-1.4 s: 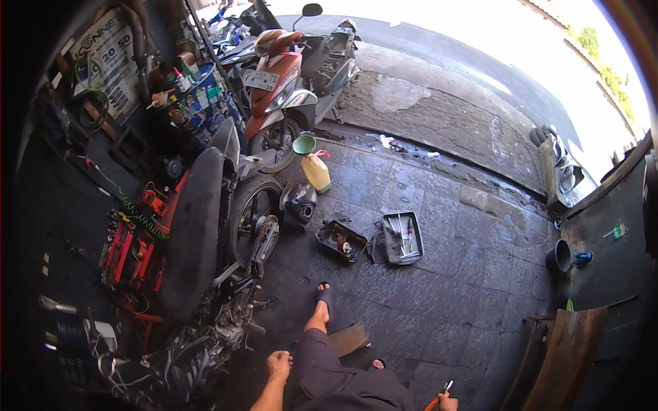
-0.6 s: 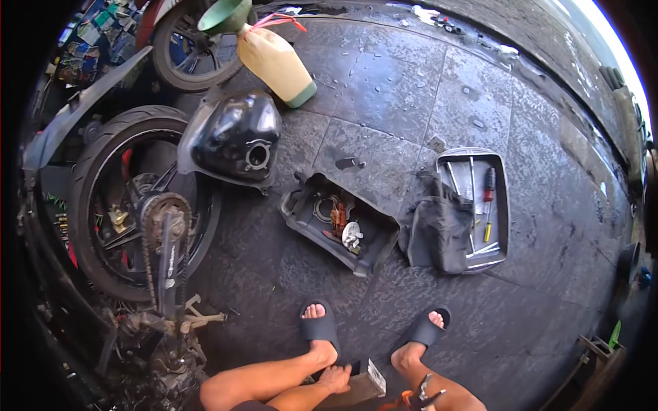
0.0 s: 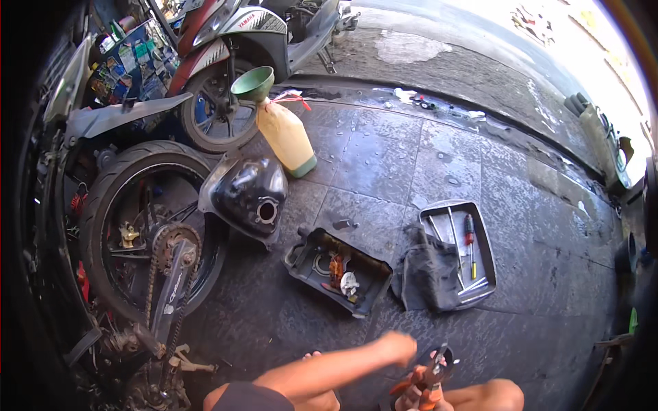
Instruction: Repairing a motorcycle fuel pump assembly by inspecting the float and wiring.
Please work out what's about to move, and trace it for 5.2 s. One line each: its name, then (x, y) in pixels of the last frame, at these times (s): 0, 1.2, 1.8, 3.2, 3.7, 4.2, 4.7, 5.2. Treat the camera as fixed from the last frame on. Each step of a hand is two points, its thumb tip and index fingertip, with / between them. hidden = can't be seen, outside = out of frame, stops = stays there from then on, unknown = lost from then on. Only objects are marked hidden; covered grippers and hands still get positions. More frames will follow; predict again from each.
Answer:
orange fuel pump assembly with float: (340, 274) (333, 295) (325, 348) (367, 390) (356, 408) (362, 407) outside outside
orange-handled pliers: (431, 378) (447, 356) (436, 331) outside outside outside stops
white mesh fuel strainer: hidden (332, 265) (353, 332) (393, 370) (394, 390) (399, 390) (404, 397) (392, 396)
left hand: (401, 358)/(400, 353) (319, 319)/(307, 275) (290, 331)/(330, 324) (370, 396)/(369, 374) outside/(365, 387) outside/(371, 387) outside/(374, 396) outside/(370, 396)
right hand: (408, 409)/(416, 382) (429, 370)/(428, 353) (421, 350)/(416, 324) outside outside outside outside outside

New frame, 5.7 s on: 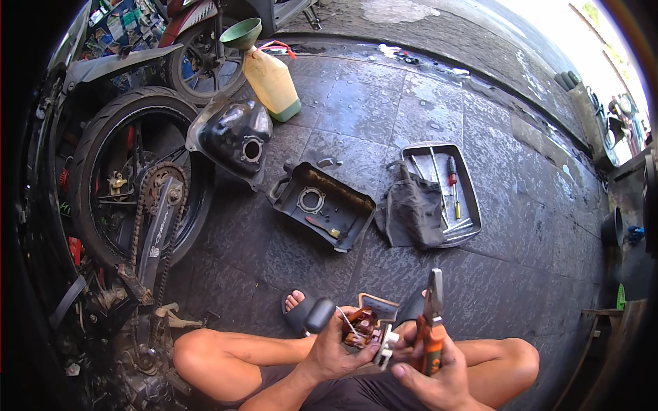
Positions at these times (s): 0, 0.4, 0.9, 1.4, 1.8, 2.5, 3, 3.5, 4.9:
orange fuel pump assembly with float: (366, 332) (380, 330) (384, 334) (385, 335) (368, 338) (359, 344) (345, 340) (328, 329) (358, 347)
orange-handled pliers: (432, 324) (406, 304) (394, 293) (394, 294) (397, 306) (449, 306) (391, 292) (380, 273) (380, 273)
yellow-handled screwdriver: (458, 206) (458, 206) (458, 206) (458, 206) (458, 206) (458, 206) (458, 206) (449, 205) (404, 318)
white mesh fuel strainer: (378, 306) (384, 297) (372, 307) (370, 309) (359, 301) (354, 305) (334, 298) (324, 289) (362, 307)
left hand: (378, 346)/(360, 314) (388, 349)/(365, 307) (395, 358)/(372, 315) (387, 366)/(387, 321) (362, 365)/(384, 325) (346, 371)/(377, 340) (325, 351)/(353, 325) (312, 329)/(346, 300) (339, 349)/(373, 324)
right hand: (395, 367)/(410, 341) (388, 341)/(403, 319) (396, 328)/(403, 304) (398, 325)/(412, 311) (372, 349)/(395, 329) (375, 363)/(389, 334) (379, 309)/(387, 298) (454, 219)/(457, 215) (447, 354)/(422, 328)

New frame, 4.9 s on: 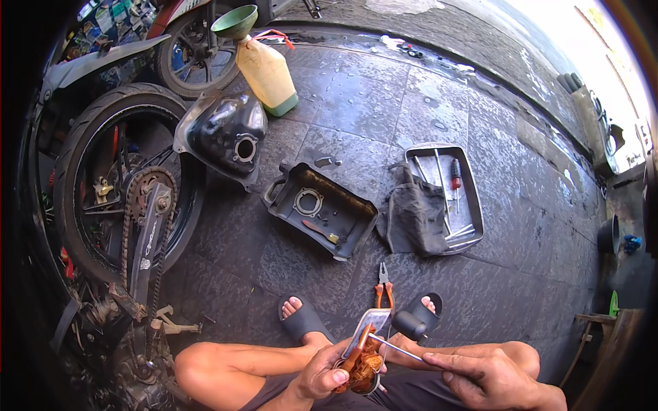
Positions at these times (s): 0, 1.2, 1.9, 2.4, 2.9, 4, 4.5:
orange fuel pump assembly with float: (363, 368) (367, 360) (373, 337) (365, 341) (355, 350) (366, 344) (361, 345)
yellow-handled screwdriver: (416, 357) (404, 349) (427, 296) (419, 290) (428, 309) (477, 233) (457, 226)
white mesh fuel strainer: (368, 328) (362, 324) (355, 323) (341, 316) (323, 324) (331, 325) (331, 329)
small orange plastic retainer clip: (359, 346) (368, 334) (413, 320) (416, 315) (421, 343) hidden (458, 238)
left hand: (345, 374)/(378, 342) (360, 360)/(376, 340) (383, 350)/(368, 329) (357, 343)/(368, 321) (340, 354)/(361, 328) (354, 351)/(371, 327) (360, 356)/(368, 331)
right hand: (452, 380)/(430, 357) (427, 378)/(417, 350) (413, 315)/(401, 313) (426, 302)/(408, 312) (427, 338)/(405, 348) (457, 235)/(453, 241) (457, 233)/(452, 233)

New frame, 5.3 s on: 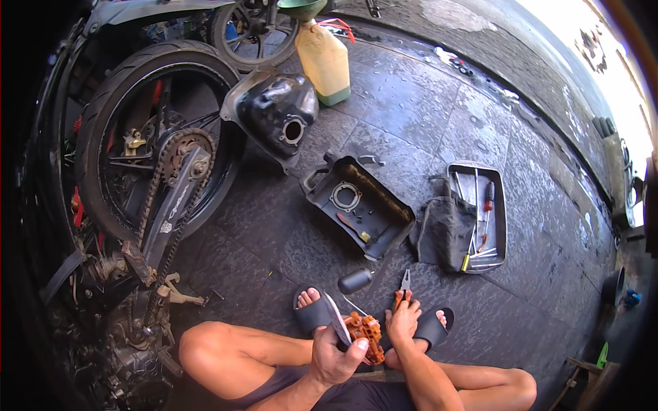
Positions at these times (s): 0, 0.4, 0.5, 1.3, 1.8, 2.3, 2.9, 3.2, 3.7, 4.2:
orange fuel pump assembly with float: (365, 336) (360, 337) (369, 338) (362, 356) (367, 362) (376, 354) (368, 359) (371, 364) (364, 354) (353, 355)
orange-handled pliers: (403, 294) (433, 296) (437, 334) (405, 396) (409, 398) (409, 394) (383, 313) stops
yellow-handled screwdriver: (468, 255) (468, 255) (468, 255) (468, 255) (468, 255) (468, 255) (468, 255) (468, 255) (468, 248) (498, 290)
white mesh fuel strainer: (337, 319) (337, 327) (349, 333) (342, 374) (350, 376) (355, 361) (352, 333) (360, 323) (360, 322) (346, 316)
left hand: (365, 340)/(367, 323) (366, 347)/(360, 329) (375, 350)/(366, 329) (385, 364)/(373, 339) (386, 368)/(377, 342) (390, 366)/(378, 339) (369, 358)/(378, 345) (365, 349)/(388, 344) (359, 340)/(367, 333) (339, 343)/(363, 337)
right hand: (386, 314)/(403, 304) (432, 331)/(429, 322) (444, 367)/(439, 352) outside/(417, 402) outside outside (405, 328)/(406, 324) (451, 282)/(449, 282) (461, 256)/(469, 255) (518, 307)/(511, 300)

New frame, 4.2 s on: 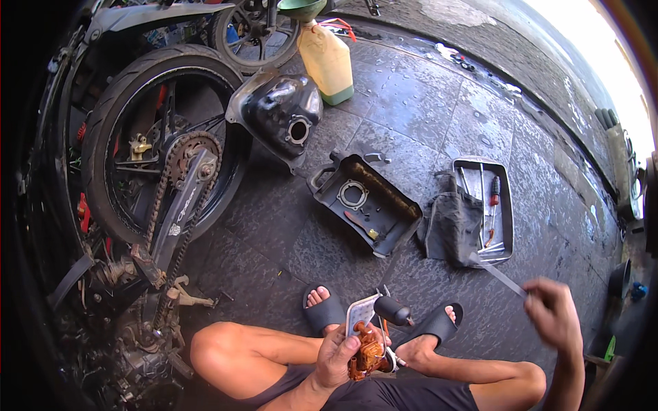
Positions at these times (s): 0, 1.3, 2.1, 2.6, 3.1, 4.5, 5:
orange fuel pump assembly with float: (367, 351) (379, 361) (382, 363) (385, 355) (399, 355) (458, 349) (434, 351)
yellow-handled screwdriver: (512, 285) (449, 388) (443, 387) (452, 358) (429, 363) (490, 361) (479, 353)
white mesh fuel strainer: (361, 312) (378, 330) (379, 328) (369, 316) (355, 304) (480, 239) (480, 239)
left hand: (353, 340)/(378, 333) (373, 354)/(386, 341) (373, 353)/(390, 340) (368, 337)/(387, 337) (356, 324)/(381, 318) (445, 301)/(471, 313) (414, 332)/(437, 324)
right hand: (532, 302)/(524, 295) (481, 399)/(457, 376) (465, 402)/(457, 394) (421, 386)/(437, 370) (386, 384)/(415, 356) (450, 378)/(474, 345) (438, 386)/(450, 322)

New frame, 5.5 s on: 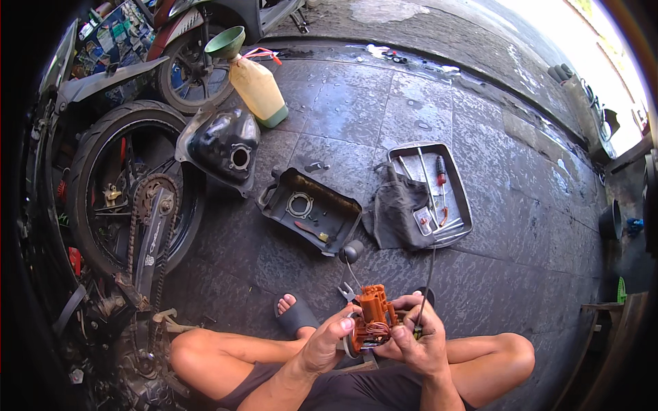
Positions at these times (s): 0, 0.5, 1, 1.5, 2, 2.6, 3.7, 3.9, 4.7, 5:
orange fuel pump assembly with float: (372, 317) (373, 313) (372, 313) (374, 313) (373, 313) (367, 309) (358, 309) (361, 311) (338, 303) (350, 306)
yellow-handled screwdriver: (422, 310) (411, 315) (405, 319) (400, 322) (401, 316) (392, 325) (397, 323) (392, 326) (409, 325) (420, 318)
left hand: (351, 320)/(375, 308) (356, 323)/(359, 315) (354, 316)/(358, 315) (356, 314)/(361, 317) (359, 319)/(356, 315) (352, 310)/(357, 313) (337, 313)/(352, 305) (347, 324)/(355, 311) (305, 299)/(353, 293) (319, 301)/(366, 301)
right hand: (395, 326)/(408, 329) (378, 329)/(385, 316) (383, 329)/(386, 317) (385, 328)/(384, 320) (381, 328)/(388, 318) (383, 336)/(387, 329) (363, 342)/(382, 327) (371, 332)/(386, 325) (378, 345)/(388, 342) (388, 341)/(400, 336)

